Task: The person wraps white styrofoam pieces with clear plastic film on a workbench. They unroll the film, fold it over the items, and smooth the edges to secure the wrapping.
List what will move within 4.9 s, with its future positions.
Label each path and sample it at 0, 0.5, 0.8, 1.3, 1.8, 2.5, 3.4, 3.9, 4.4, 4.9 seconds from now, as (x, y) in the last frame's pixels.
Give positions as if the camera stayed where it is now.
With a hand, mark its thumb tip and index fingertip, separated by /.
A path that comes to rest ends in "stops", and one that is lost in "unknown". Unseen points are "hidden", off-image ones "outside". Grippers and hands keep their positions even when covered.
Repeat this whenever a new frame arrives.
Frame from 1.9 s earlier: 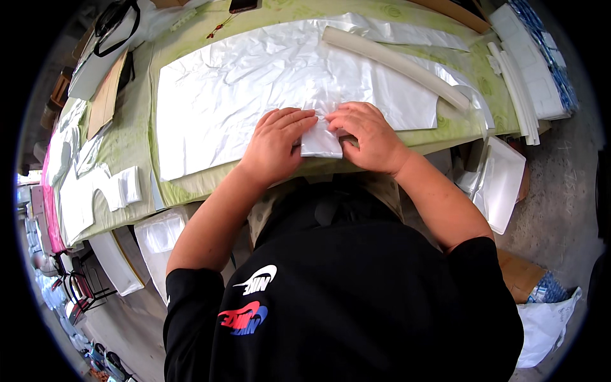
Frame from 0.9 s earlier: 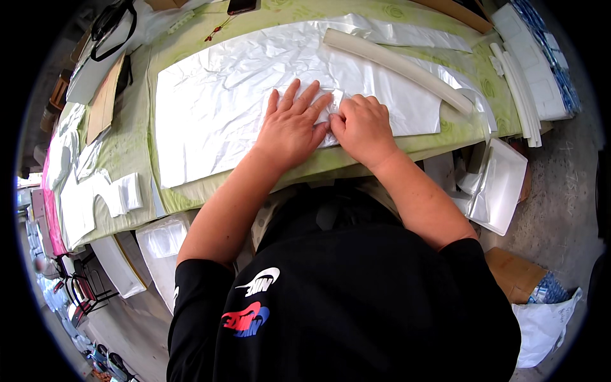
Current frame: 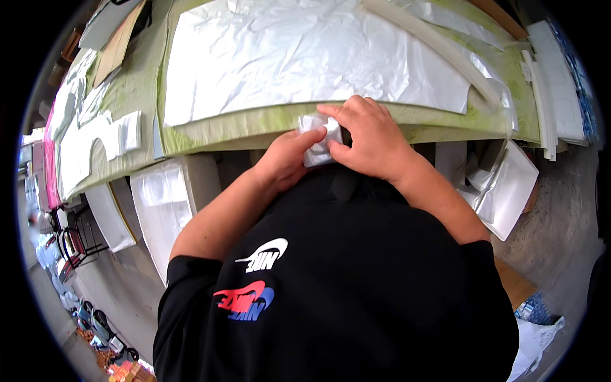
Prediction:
small folded white plastic film: (319, 138) (337, 147) (336, 130) (320, 130) (298, 143) (308, 148) (305, 142) (303, 144) stops
left hand: (322, 129)/(332, 135) (296, 119)/(348, 125) (295, 98)/(355, 110) (294, 109)/(334, 108) (234, 104)/(299, 90) (271, 111)/(316, 97) (292, 119)/(318, 102) (249, 98)/(305, 88) (270, 101)/(300, 88) (281, 105)/(302, 91)
right hand: (334, 141)/(324, 111) (353, 127)/(352, 108) (357, 116)/(353, 95) (329, 133)/(333, 109) (319, 160)/(322, 155) (305, 103)/(310, 97) (298, 91)/(302, 86) (297, 121)/(303, 103) (302, 136)/(303, 131) (299, 128)/(299, 90)

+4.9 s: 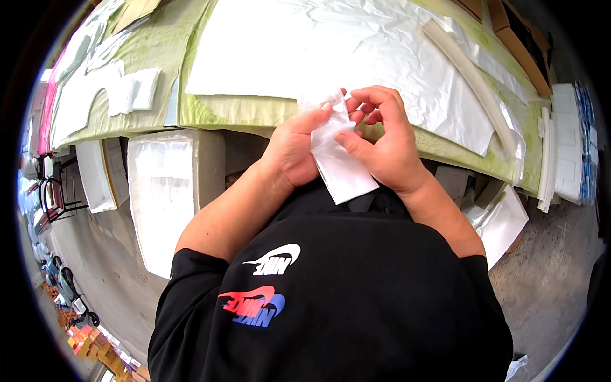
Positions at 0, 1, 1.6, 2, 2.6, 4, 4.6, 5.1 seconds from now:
small folded white plastic film: (335, 149) (341, 142) (343, 144) (343, 140) (355, 126) (337, 111) (332, 109) (346, 111)
left hand: (328, 104)/(347, 95) (310, 84)/(360, 95) (329, 119)/(358, 91) (327, 112)/(359, 90) (350, 126)/(372, 123) (335, 114)/(350, 100) (328, 100)/(344, 91) (329, 112)/(308, 81)
right hand: (342, 133)/(354, 95) (337, 126)/(350, 86) (371, 95)/(371, 71) (358, 159)/(349, 155) (361, 129)/(369, 116) (367, 99)/(374, 86) (343, 118)/(336, 111) (360, 109)/(345, 106)

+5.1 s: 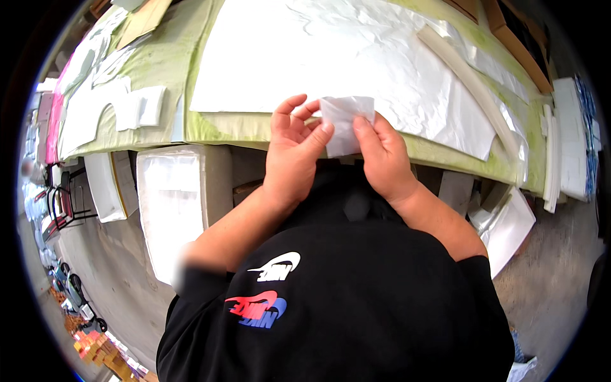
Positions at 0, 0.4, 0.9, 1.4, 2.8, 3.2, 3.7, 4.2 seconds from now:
small folded white plastic film: (346, 124) (358, 121) (337, 126) (150, 102) stops
long roll of plastic film: (475, 86) (475, 86) (475, 86) (475, 86) (475, 86) (475, 86) (479, 98) (440, 92)
left hand: (328, 126)/(308, 95) (343, 141)/(326, 124) (319, 137)/(320, 108) (140, 114)/(142, 92) (132, 123)/(135, 114) (295, 107)/(297, 97) (315, 108)/(313, 98) (307, 103)/(306, 95)
right hand: (359, 122)/(345, 119) (370, 122)/(352, 111) (371, 110)/(355, 100) (370, 124)/(358, 119) (371, 135)/(361, 129) (444, 121)/(452, 105) (482, 135)/(490, 108) (442, 119)/(452, 91)

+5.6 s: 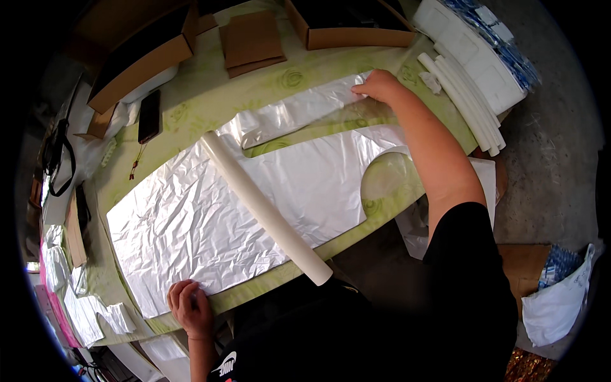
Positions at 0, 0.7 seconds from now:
right hand: (353, 92)/(368, 88) (362, 102)/(362, 84)

